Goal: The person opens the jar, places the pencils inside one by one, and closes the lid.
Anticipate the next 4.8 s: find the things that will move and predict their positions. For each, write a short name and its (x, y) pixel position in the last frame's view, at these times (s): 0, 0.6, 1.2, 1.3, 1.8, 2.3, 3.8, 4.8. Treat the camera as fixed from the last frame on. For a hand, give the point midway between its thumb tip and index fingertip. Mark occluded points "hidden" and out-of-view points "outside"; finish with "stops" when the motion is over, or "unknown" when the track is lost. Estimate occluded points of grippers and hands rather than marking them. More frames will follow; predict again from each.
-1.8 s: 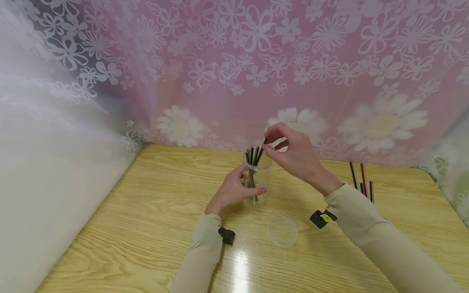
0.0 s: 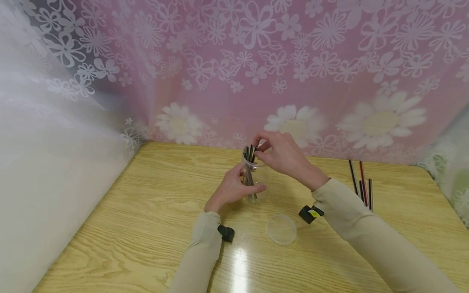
black pencil with pale stripes: (371, 199) (371, 199) (371, 199) (371, 199) (371, 199) (371, 199) (375, 209) (377, 179)
right hand: (260, 151) (265, 146) (314, 156) (322, 158) (349, 166) (372, 174) (378, 185) (385, 155)

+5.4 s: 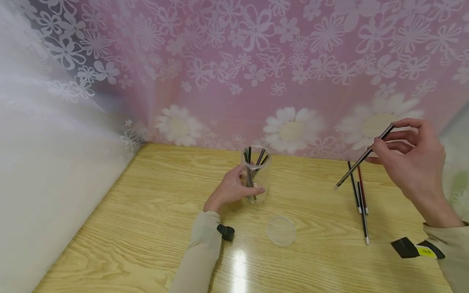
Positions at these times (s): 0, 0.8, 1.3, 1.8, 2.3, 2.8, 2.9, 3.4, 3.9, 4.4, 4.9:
black pencil with pale stripes: (363, 156) (345, 125) (321, 119) (288, 127) (270, 146) (266, 155) (264, 156) (260, 162) (255, 168) stops
right hand: (384, 135) (376, 104) (352, 99) (309, 106) (283, 121) (275, 132) (274, 134) (270, 141) (264, 149) (264, 151) (263, 154)

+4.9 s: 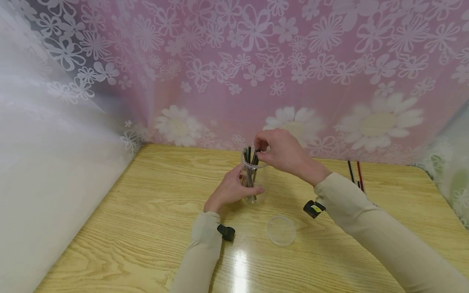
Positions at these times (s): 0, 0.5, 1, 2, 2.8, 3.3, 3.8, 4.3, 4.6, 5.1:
red pencil: (361, 180) (361, 180) (361, 180) (361, 180) (361, 180) (358, 185) (360, 189) (370, 192) (377, 191) (376, 186)
right hand: (263, 154) (263, 154) (270, 157) (345, 177) (368, 170) (368, 167) (367, 172) (376, 170) (382, 163) (381, 157)

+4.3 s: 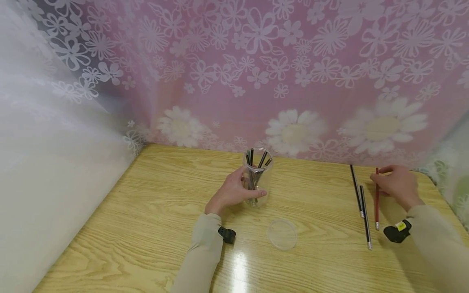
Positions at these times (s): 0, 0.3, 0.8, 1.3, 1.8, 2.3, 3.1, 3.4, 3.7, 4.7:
red pencil: (377, 198) (382, 196) (381, 190) (374, 181) (361, 173) (352, 160) (338, 134) (327, 129) (312, 126) (269, 146)
right hand: (379, 174) (385, 168) (385, 161) (384, 153) (380, 149) (379, 139) (372, 113) (361, 106) (343, 103) (276, 124)

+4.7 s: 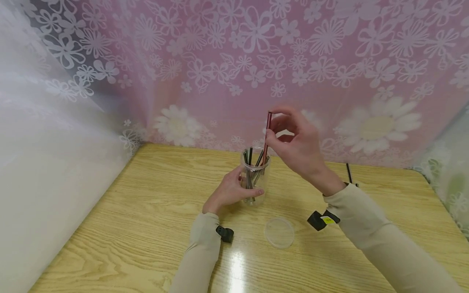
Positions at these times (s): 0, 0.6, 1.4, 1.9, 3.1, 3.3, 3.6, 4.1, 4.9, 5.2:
red pencil: (266, 145) (263, 162) (259, 169) (259, 170) (263, 174) (261, 177) hidden hidden hidden hidden
right hand: (273, 123) (270, 143) (268, 149) (267, 149) (271, 158) (276, 161) (298, 165) (334, 168) (360, 172) (364, 177)

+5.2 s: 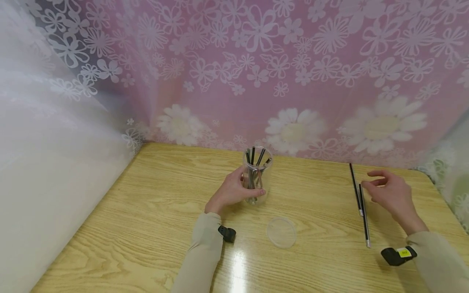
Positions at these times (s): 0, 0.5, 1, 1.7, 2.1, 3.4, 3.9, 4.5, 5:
navy pencil with white stripes: (364, 215) (364, 215) (368, 219) (373, 219) (372, 211) (349, 165) (341, 146) (309, 128) (282, 135)
right hand: (368, 178) (369, 185) (368, 190) (374, 185) (377, 175) (377, 138) (378, 122) (346, 102) (308, 106)

